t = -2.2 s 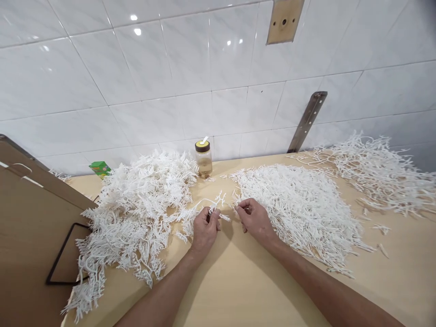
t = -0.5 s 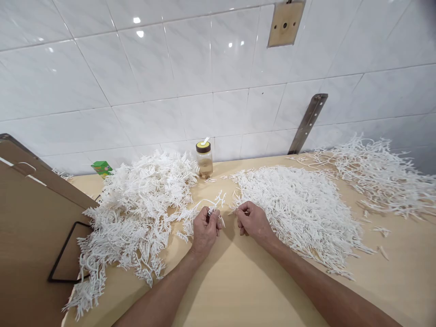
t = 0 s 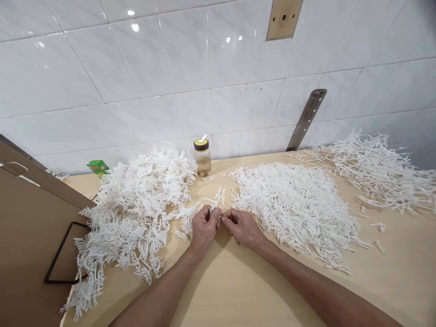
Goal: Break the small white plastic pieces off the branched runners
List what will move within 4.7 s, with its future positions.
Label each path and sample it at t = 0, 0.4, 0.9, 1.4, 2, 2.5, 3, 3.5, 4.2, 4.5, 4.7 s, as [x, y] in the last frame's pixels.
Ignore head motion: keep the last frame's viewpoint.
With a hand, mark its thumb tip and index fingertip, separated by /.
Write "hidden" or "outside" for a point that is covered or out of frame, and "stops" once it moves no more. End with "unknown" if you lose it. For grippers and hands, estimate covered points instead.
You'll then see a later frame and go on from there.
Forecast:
left hand: [219, 208]/[216, 220] [219, 210]/[219, 218] [224, 213]/[221, 212] [227, 218]/[226, 217] [229, 218]/[226, 215] [227, 212]/[222, 213] [228, 213]/[225, 219] [225, 212]/[223, 222] [222, 210]/[219, 218] [230, 217]/[223, 221] [229, 216]/[223, 221]
right hand: [222, 219]/[222, 225] [228, 217]/[230, 220] [228, 207]/[228, 214] [229, 206]/[233, 215] [228, 210]/[231, 217] [226, 212]/[231, 219] [227, 218]/[229, 214] [231, 218]/[222, 213] [227, 214]/[232, 220] stops

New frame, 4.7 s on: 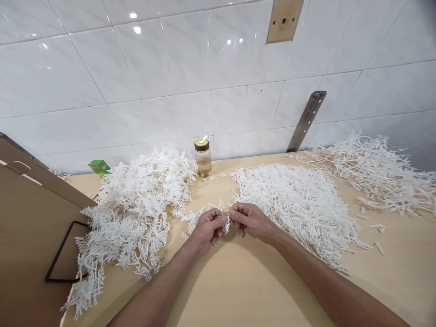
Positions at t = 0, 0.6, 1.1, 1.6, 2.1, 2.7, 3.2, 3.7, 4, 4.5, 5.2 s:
right hand: [230, 212]/[233, 221] [230, 214]/[231, 219] [234, 217]/[232, 222] [241, 202]/[240, 201] [230, 213]/[227, 211] [231, 214]/[227, 214] [229, 213]/[226, 214] [228, 215]/[228, 218] [229, 217]/[230, 221] [236, 208]/[235, 213] [226, 216]/[225, 218]

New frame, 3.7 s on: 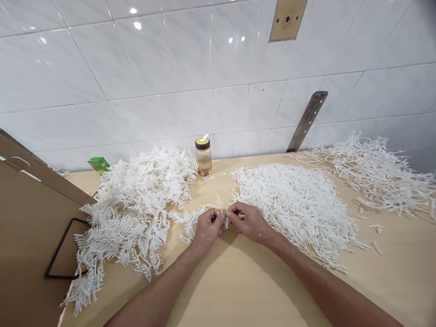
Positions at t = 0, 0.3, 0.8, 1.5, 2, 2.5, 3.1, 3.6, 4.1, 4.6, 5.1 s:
white branched plastic runner: [203, 211] [203, 211] [205, 212] [201, 211] [200, 213] [200, 213] [198, 210] stops
left hand: [228, 213]/[223, 223] [227, 213]/[222, 223] [229, 215]/[223, 225] [223, 210]/[220, 219] [220, 214]/[220, 219] [220, 215]/[221, 221] [217, 206]/[218, 213] [220, 209]/[219, 219] [219, 209]/[217, 220] [212, 201]/[213, 211] [216, 204]/[217, 211]
right hand: [228, 214]/[228, 217] [229, 215]/[230, 219] [236, 207]/[235, 212] [226, 214]/[225, 217] [226, 217]/[226, 221] [227, 217]/[228, 220] [225, 212]/[223, 214] [220, 215]/[225, 224] [223, 221]/[223, 223] [228, 223]/[227, 224] [224, 215]/[222, 215]

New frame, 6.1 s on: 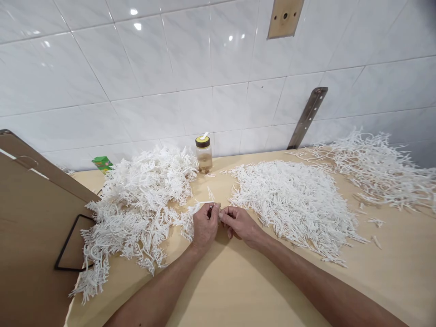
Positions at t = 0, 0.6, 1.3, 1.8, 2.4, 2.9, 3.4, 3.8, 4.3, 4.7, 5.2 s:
white branched plastic runner: [199, 208] [195, 204] [198, 208] [197, 206] [198, 207] [197, 211] [194, 205] [200, 212] [205, 220] [219, 224] [210, 219]
left hand: [217, 205]/[218, 215] [209, 197]/[208, 208] [217, 202]/[217, 211] [217, 200]/[216, 211] [219, 202]/[217, 213] [218, 206]/[217, 220] [212, 199]/[213, 209] [226, 209]/[225, 223] [233, 224]/[236, 230] [221, 214]/[222, 199] [201, 202]/[201, 210]
right hand: [218, 213]/[225, 223] [220, 222]/[221, 224] [223, 214]/[221, 215] [223, 214]/[220, 217] [224, 216]/[223, 221] [224, 220]/[224, 224] [236, 203]/[237, 205] [239, 196]/[238, 199] [225, 216]/[226, 220] [231, 202]/[232, 209] [232, 199]/[232, 196]

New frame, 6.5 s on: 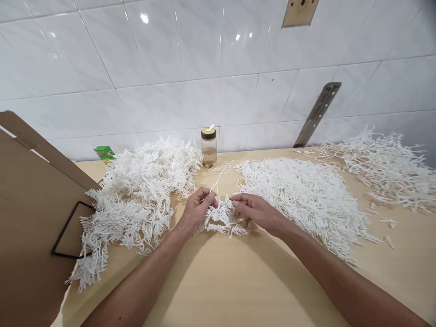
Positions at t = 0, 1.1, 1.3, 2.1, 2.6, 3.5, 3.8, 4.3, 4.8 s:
white branched plastic runner: [220, 206] [221, 199] [220, 198] [207, 194] [211, 198] [214, 199] [216, 199] [215, 196] [219, 198]
left hand: [217, 193]/[215, 200] [215, 198]/[213, 201] [213, 195]/[209, 197] [200, 193]/[197, 195] [204, 198]/[201, 198] [220, 200]/[217, 204] [220, 197]/[214, 203] [225, 199]/[220, 198] [229, 202]/[227, 208]
right hand: [232, 203]/[229, 204] [242, 194]/[247, 203] [243, 192]/[247, 200] [224, 192]/[224, 194] [224, 204]/[230, 206] [222, 205]/[228, 208] [223, 206]/[230, 209] [232, 205]/[235, 207] [236, 201]/[232, 196]

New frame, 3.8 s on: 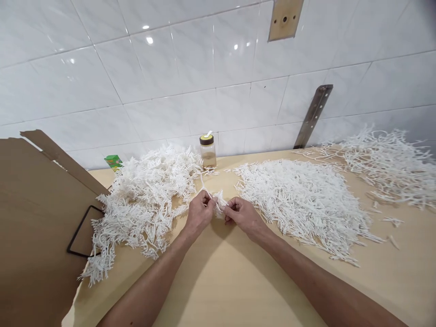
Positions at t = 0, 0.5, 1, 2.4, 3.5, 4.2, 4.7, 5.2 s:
white branched plastic runner: [214, 201] [213, 198] [216, 200] [219, 204] [221, 206] stops
left hand: [217, 198]/[212, 205] [222, 201]/[218, 200] [226, 203]/[224, 209] [230, 206]/[225, 214] [231, 211]/[227, 215] [231, 211]/[228, 217] [233, 210]/[229, 217] [231, 205]/[225, 214]
right hand: [220, 207]/[227, 211] [229, 206]/[232, 209] [232, 202]/[229, 198] [232, 202]/[232, 203] [232, 206]/[235, 212] [233, 207]/[233, 213] [234, 209]/[236, 214] [233, 207]/[232, 209]

